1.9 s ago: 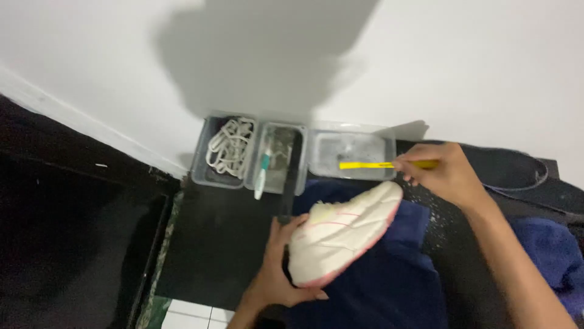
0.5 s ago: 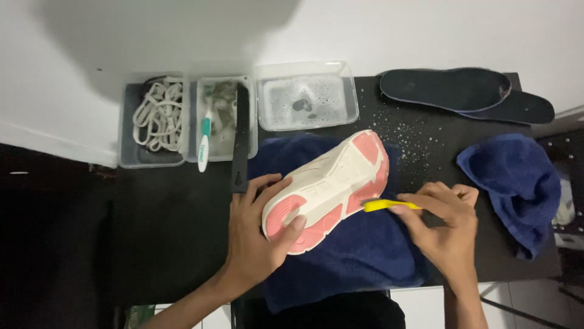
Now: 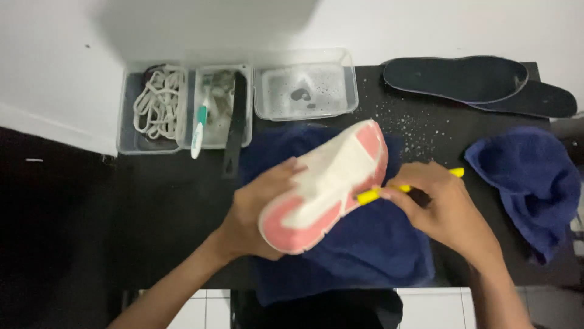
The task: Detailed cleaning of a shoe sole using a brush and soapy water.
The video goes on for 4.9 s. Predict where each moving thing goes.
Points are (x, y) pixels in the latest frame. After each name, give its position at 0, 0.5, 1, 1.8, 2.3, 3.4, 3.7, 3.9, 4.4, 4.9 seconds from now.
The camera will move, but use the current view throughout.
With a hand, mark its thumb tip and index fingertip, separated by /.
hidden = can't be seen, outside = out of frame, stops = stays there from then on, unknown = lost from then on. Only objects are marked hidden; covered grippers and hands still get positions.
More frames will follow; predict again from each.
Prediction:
white sneaker with pink sole: (324, 188) (326, 169) (328, 159) (331, 158) (332, 161) (333, 167) stops
yellow cleaning brush: (411, 186) (403, 160) (402, 179) (407, 210) (414, 182) (421, 176) (420, 180) (420, 181) (420, 179) (412, 191)
left hand: (302, 246)/(297, 189) (306, 197)/(298, 168) (300, 183)/(299, 165) (303, 181)/(301, 164) (306, 181)/(303, 173) (306, 187)/(306, 184) (304, 183)/(304, 176) (305, 183)/(305, 178) (305, 185)/(307, 180) (309, 187)/(309, 186)
right hand: (382, 193)/(386, 197) (359, 182)/(382, 166) (378, 181)/(367, 169) (369, 222)/(358, 191) (370, 195)/(372, 166) (373, 196)/(372, 166) (367, 197)/(370, 166) (373, 201)/(368, 169) (367, 192)/(373, 165) (361, 197)/(375, 180)

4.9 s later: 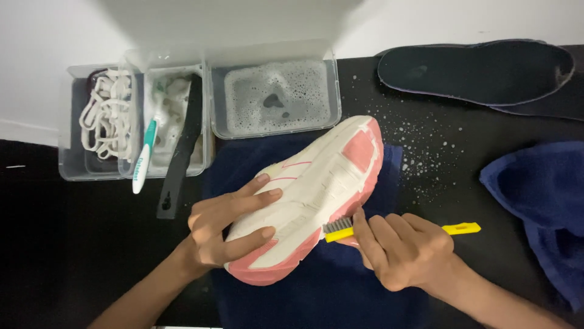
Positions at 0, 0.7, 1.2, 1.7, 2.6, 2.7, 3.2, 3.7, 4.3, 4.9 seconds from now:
yellow cleaning brush: (403, 232) (409, 226) (419, 226) (422, 218) (427, 193) (422, 189) (413, 203) (402, 213) (409, 213) (409, 217)
left hand: (274, 225)/(269, 230) (273, 224)/(268, 229) (272, 227)/(265, 203) (275, 227)/(269, 230) (266, 226)/(261, 216) (266, 231)/(263, 219) (268, 222)/(266, 227) (268, 226)/(262, 200) (265, 232)/(262, 221) (269, 227)/(259, 214)
right hand: (339, 236)/(358, 213) (345, 235)/(364, 212) (358, 242)/(371, 218) (362, 232)/(376, 207) (375, 218)/(387, 193) (366, 203)/(380, 190) (375, 210)/(391, 219) (366, 205)/(386, 213) (364, 199)/(392, 212) (361, 203)/(391, 214)

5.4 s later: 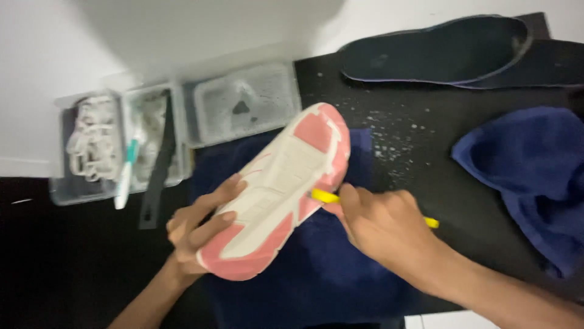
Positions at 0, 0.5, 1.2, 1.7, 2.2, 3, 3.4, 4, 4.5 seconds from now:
white sneaker with pink sole: (275, 191) (274, 191) (270, 194) (275, 195) (262, 216) (253, 234) (247, 235) (233, 230) (233, 230)
yellow cleaning brush: (374, 208) (371, 200) (388, 174) (375, 207) (367, 201) (364, 216) (360, 192) (337, 194) (350, 158)
left hand: (239, 231)/(232, 215) (246, 227)/(229, 214) (242, 240)/(222, 213) (230, 243)/(206, 245) (223, 261)/(212, 210) (271, 272)/(259, 169) (260, 211)/(261, 139) (245, 214)/(248, 138) (242, 214)/(249, 138)
right hand: (328, 206)/(357, 209) (322, 202)/(347, 198) (348, 197)/(379, 191) (343, 200)/(358, 206) (341, 193)/(356, 213) (320, 213)/(322, 190) (310, 207)/(315, 188) (299, 212)/(295, 192) (320, 186)/(305, 161)

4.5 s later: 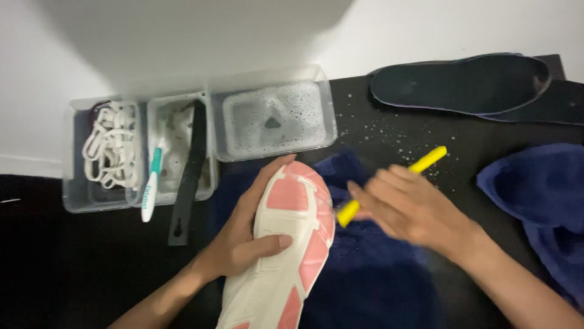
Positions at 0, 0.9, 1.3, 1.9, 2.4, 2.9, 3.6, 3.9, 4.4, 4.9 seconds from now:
white sneaker with pink sole: (277, 254) (274, 262) (272, 263) (272, 264) (272, 265) (269, 265) (269, 264) (271, 265) (274, 268) (265, 266)
yellow cleaning brush: (391, 185) (384, 195) (377, 209) (385, 196) (379, 209) (374, 203) (381, 176) (386, 181) (390, 162) (378, 192)
left hand: (289, 238)/(292, 158) (293, 245)/(304, 166) (295, 248)/(304, 166) (293, 248)/(307, 164) (295, 248)/(307, 167) (292, 250)/(304, 168) (295, 249)/(306, 168) (297, 251)/(311, 168) (299, 254)/(312, 169) (291, 250)/(309, 167)
right hand: (355, 209)/(348, 185) (354, 228)/(346, 200) (359, 244)/(334, 223) (360, 235)/(339, 212) (354, 252)/(332, 237) (356, 243)/(328, 227) (360, 194)/(337, 183) (359, 203)/(340, 185) (367, 176)/(344, 163) (358, 210)/(374, 226)

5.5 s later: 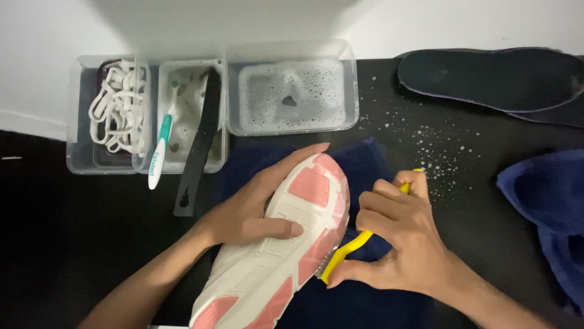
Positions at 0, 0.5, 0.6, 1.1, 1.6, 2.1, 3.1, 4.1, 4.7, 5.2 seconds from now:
white sneaker with pink sole: (272, 245) (274, 244) (278, 246) (276, 246) (276, 250) (280, 253) (285, 251) (292, 243) (292, 254) (296, 257)
yellow cleaning brush: (372, 229) (377, 230) (390, 205) (394, 199) (386, 200) (389, 203) (379, 224) (424, 172) (385, 207) (389, 230)
left hand: (303, 230)/(323, 146) (305, 230)/(327, 148) (308, 233)/(327, 148) (307, 233)/(328, 148) (304, 233)/(331, 152) (311, 237)/(334, 154) (316, 238)/(334, 154) (314, 234)/(332, 152) (323, 249)/(341, 167) (328, 258)/(360, 177)
right hand: (321, 286)/(374, 240) (328, 289)/(385, 242) (351, 251)/(402, 216) (356, 242)/(399, 208) (354, 250)/(391, 212) (352, 252)/(400, 214) (343, 274)/(378, 230) (376, 208)/(429, 181) (358, 239)/(360, 223) (339, 284)/(367, 245)

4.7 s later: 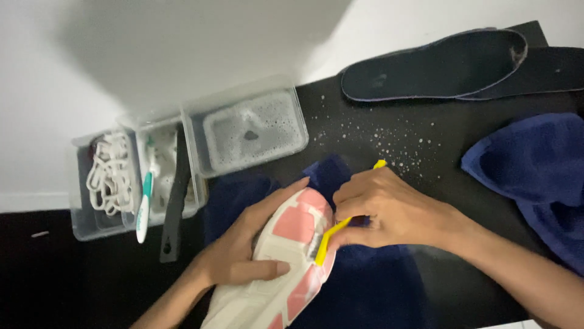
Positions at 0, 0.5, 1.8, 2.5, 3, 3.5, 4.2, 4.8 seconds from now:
yellow cleaning brush: (350, 215) (359, 237) (378, 191) (385, 202) (384, 185) (365, 223) (389, 181) (366, 219)
left hand: (288, 269)/(303, 186) (298, 277)/(318, 193) (298, 269)/(313, 187) (296, 268)/(313, 187) (295, 262)/(313, 185) (295, 263)/(312, 185) (287, 268)/(309, 185) (287, 267)/(310, 186)
right hand: (328, 251)/(332, 235) (316, 299)/(345, 255) (336, 248)/(372, 213) (340, 269)/(383, 224) (344, 235)/(378, 202) (332, 283)/(351, 241) (344, 237)/(394, 199) (333, 283)/(364, 237)

